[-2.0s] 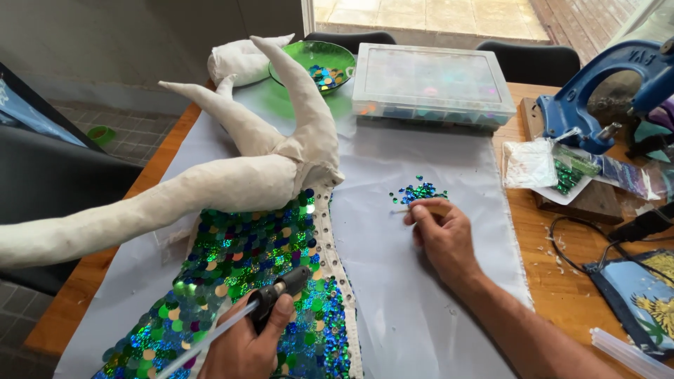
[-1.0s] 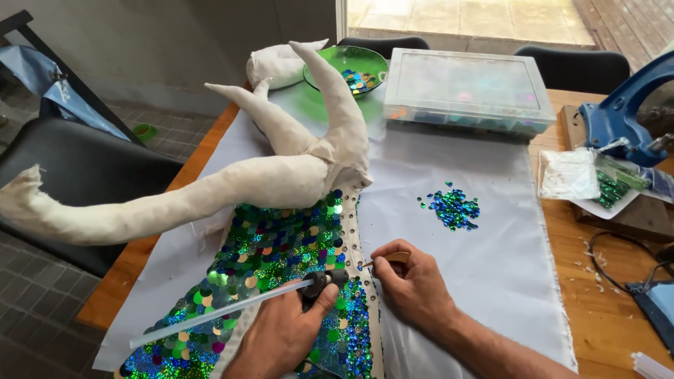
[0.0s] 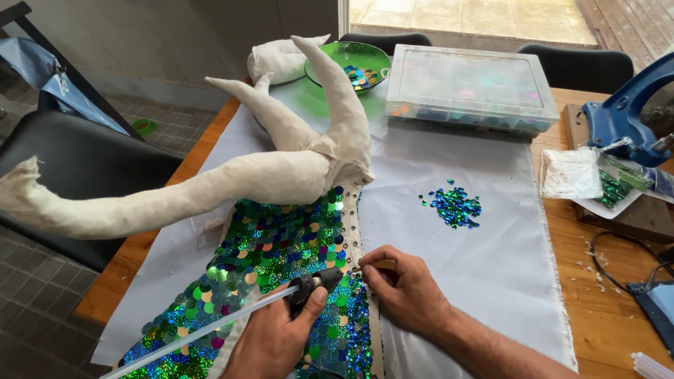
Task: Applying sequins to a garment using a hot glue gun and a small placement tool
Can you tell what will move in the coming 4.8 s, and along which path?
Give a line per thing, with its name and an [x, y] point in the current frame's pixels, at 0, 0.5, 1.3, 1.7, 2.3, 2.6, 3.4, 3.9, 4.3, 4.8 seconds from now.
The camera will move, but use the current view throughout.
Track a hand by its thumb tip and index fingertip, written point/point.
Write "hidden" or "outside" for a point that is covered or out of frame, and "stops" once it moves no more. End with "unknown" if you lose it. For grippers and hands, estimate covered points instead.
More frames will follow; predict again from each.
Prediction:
black hot glue gun with glue stick: [310, 286] [305, 290] [306, 290] [320, 286] [325, 282] [317, 288] [306, 290] [303, 292] stops
thin wooden placement stick: [375, 265] [370, 266] [373, 266] [380, 259] [379, 262] [376, 265] [373, 266] [377, 268] [394, 253] [457, 205]
left hand: [323, 286]/[320, 301] [317, 288]/[315, 302] [318, 290]/[317, 302] [332, 287]/[323, 300] [339, 285]/[319, 296] [330, 288]/[318, 303] [317, 289]/[313, 298] [314, 290]/[310, 300] [316, 287]/[304, 295] [312, 295]/[311, 300]
right hand: [364, 269]/[358, 270] [361, 271]/[356, 274] [367, 268]/[360, 268] [373, 262]/[366, 262] [371, 264]/[365, 264] [367, 269]/[361, 271] [364, 271]/[359, 273] [368, 272]/[362, 276] [385, 257]/[376, 256] [449, 202]/[445, 202]

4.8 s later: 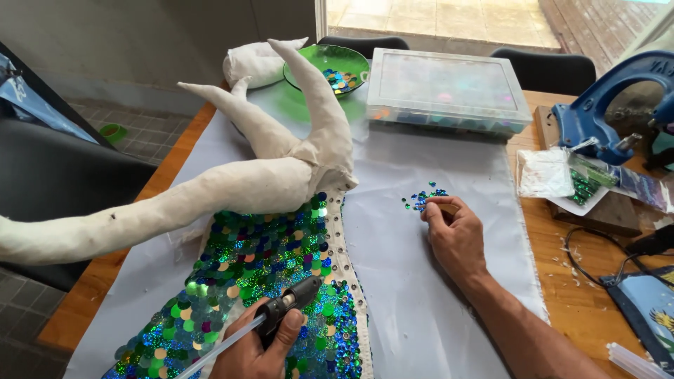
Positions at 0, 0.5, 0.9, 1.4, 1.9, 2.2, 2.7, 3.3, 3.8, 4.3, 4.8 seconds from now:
black hot glue gun with glue stick: [284, 303] [287, 303] [293, 289] [310, 283] [312, 284] [309, 286] [309, 287] [295, 291] [291, 294] [284, 297] [285, 301]
thin wooden placement stick: [438, 207] [427, 206] [416, 213] [368, 266] [365, 269] [364, 268] [363, 269] [357, 272] [408, 230] [467, 213] [459, 214]
small green sequin: hidden [406, 207] [393, 213] [341, 276] [340, 279] [340, 277] [340, 278] [333, 280] hidden hidden hidden
left hand: [297, 307]/[296, 311] [301, 303]/[297, 312] [307, 288]/[297, 314] [322, 284]/[304, 303] [326, 283]/[307, 299] [323, 285]/[302, 300] [324, 287]/[308, 305] [307, 289]/[302, 312] [306, 295]/[302, 316] [296, 302]/[295, 311] [299, 305]/[297, 311]
right hand: [431, 205]/[427, 205] [421, 208]/[417, 204] [418, 213]/[412, 214] [361, 268]/[354, 269] [356, 271]/[350, 271] [356, 271]/[350, 271] [355, 272]/[349, 272] [350, 276]/[345, 277] [405, 233]/[399, 230] [455, 210]/[453, 215] [452, 212]/[449, 214]

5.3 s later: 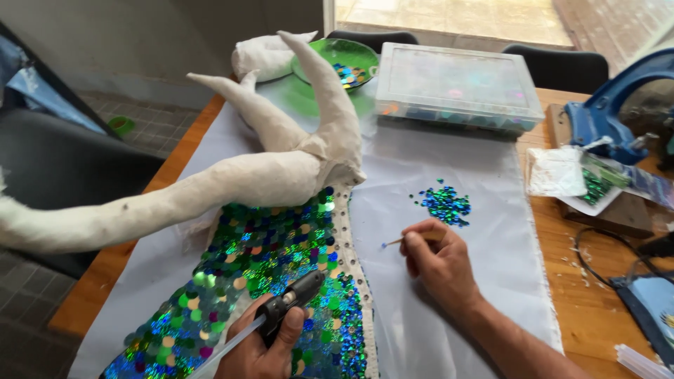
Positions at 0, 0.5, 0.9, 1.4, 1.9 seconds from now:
thin wooden placement stick: [412, 238] [367, 261] [365, 263] [371, 258] [481, 205]
small blue sequin: [383, 245] [342, 271] [340, 272] hidden hidden
right hand: [409, 235]/[406, 238] [360, 263]/[355, 265] [356, 267]/[349, 268] [366, 263]/[358, 262] [471, 205]/[468, 204]

